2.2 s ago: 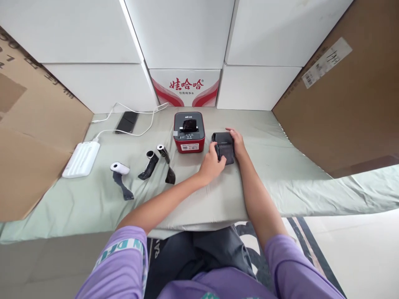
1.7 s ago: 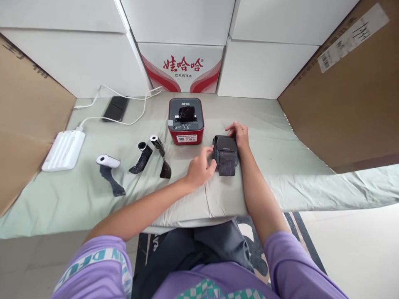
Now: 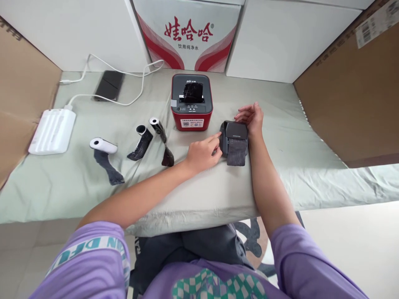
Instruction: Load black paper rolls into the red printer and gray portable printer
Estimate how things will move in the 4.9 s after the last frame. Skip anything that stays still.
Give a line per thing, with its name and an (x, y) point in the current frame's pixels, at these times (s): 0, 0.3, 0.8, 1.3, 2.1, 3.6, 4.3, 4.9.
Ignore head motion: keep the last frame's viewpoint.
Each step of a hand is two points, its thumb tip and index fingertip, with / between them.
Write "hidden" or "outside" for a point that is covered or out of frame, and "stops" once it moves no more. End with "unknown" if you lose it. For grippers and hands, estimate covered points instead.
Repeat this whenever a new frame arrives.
left hand: (216, 149)/(215, 152) (216, 149)/(217, 151) (216, 148)/(217, 150) (215, 146)/(221, 134) (211, 147)/(221, 135) (208, 145)/(219, 134) (213, 145)/(222, 132) (219, 136)/(233, 117)
right hand: (257, 95)/(241, 111) (255, 95)/(240, 111) (254, 95)/(240, 111) (255, 95)/(240, 111) (255, 95)/(240, 111) (270, 97)/(241, 112) (267, 97)/(241, 112) (263, 94)/(243, 111)

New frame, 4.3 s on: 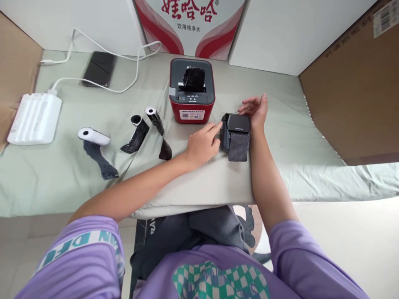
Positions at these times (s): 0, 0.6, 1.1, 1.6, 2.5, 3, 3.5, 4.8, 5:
gray portable printer: (236, 133) (237, 129) (238, 124) (237, 128) stops
black paper roll with white center: (239, 146) (239, 146) (239, 146) (205, 127) (99, 69) (121, 111) (125, 117) (126, 112) (126, 112)
thin black paper roll: (155, 120) (155, 120) (155, 120) (155, 120) (155, 120) (155, 120) (155, 120) (207, 90) (219, 110)
left hand: (213, 138)/(223, 125) (221, 130)/(236, 109) (228, 126)/(237, 115) unknown
right hand: (274, 88)/(244, 104) (270, 85)/(247, 103) (269, 83)/(249, 102) (271, 84)/(251, 102) (265, 87)/(248, 104) (265, 88)/(248, 104) (261, 92)/(249, 103) (265, 86)/(249, 104) (265, 86)/(249, 104)

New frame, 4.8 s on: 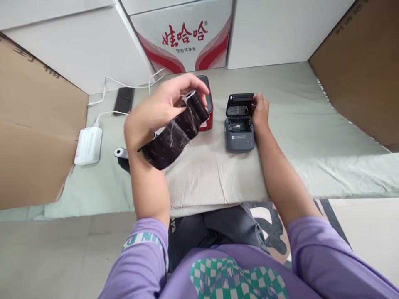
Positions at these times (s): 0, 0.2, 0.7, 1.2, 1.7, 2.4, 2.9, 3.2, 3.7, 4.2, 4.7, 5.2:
gray portable printer: (240, 126) (240, 127) (239, 126) (239, 127) (240, 125) (241, 129) (241, 131) (241, 131) (241, 131) (241, 134) stops
thin black paper roll: (195, 108) (216, 118) (244, 122) (244, 126) (245, 141) stops
left hand: (205, 116)/(210, 97) (217, 106)/(223, 102) (242, 123)/(247, 114) (239, 124)/(244, 119) (236, 117)/(244, 114) (233, 118)/(243, 110) (230, 126)/(239, 125) (231, 127)/(236, 123) (231, 124)/(240, 127) (235, 123)/(242, 124) (235, 130)/(228, 136) (233, 134)/(225, 138)
right hand: (262, 85)/(250, 104) (262, 85)/(250, 104) (261, 84)/(248, 103) (259, 85)/(248, 103) (260, 86)/(248, 104) (252, 90)/(244, 105) (249, 91)/(244, 105) (250, 91)/(243, 105) (250, 91)/(243, 104) (246, 92)/(243, 105) (242, 117)/(246, 118) (246, 133)/(245, 124)

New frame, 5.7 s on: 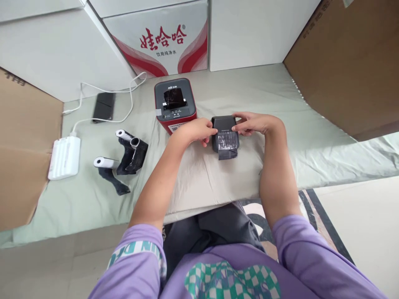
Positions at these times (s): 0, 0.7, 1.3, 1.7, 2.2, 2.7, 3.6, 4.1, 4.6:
gray portable printer: (225, 134) (220, 123) (222, 119) stops
left hand: (216, 134)/(211, 136) (214, 122)/(214, 130) (213, 120)/(213, 133) (149, 103)/(150, 105) (155, 109)/(157, 113) (158, 111)/(159, 117) (166, 115)/(150, 114) (169, 115)/(150, 114) (156, 102)/(152, 108)
right hand: (231, 133)/(227, 120) (222, 117)/(221, 109) (227, 108)/(225, 106) (236, 95)/(235, 103) (237, 96)/(236, 104) (236, 95)/(235, 103) (235, 98)/(234, 104) stops

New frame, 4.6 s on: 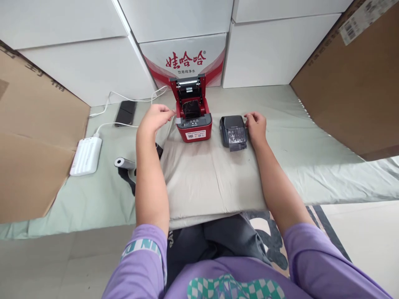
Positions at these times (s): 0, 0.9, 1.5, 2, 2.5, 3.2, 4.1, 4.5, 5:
black paper roll with white end: (191, 109) (177, 102) (116, 112) (121, 133) (129, 144) stops
left hand: (176, 112)/(172, 117) (184, 109)/(189, 103) (125, 118)/(121, 101) (123, 135)/(121, 126) (133, 142)/(130, 136) (189, 133)/(194, 120) (166, 115)/(160, 104) (151, 137)/(146, 128) (171, 150)/(169, 139)

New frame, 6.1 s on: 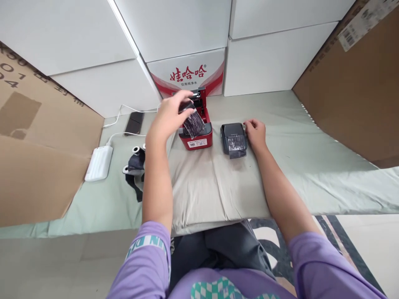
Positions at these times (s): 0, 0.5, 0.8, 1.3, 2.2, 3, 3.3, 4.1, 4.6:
black paper roll with wide core: (190, 116) (195, 125) (194, 126) (197, 124) stops
left hand: (190, 110)/(193, 95) (196, 120)/(202, 114) (198, 124)/(198, 124) (197, 121)/(198, 123) unknown

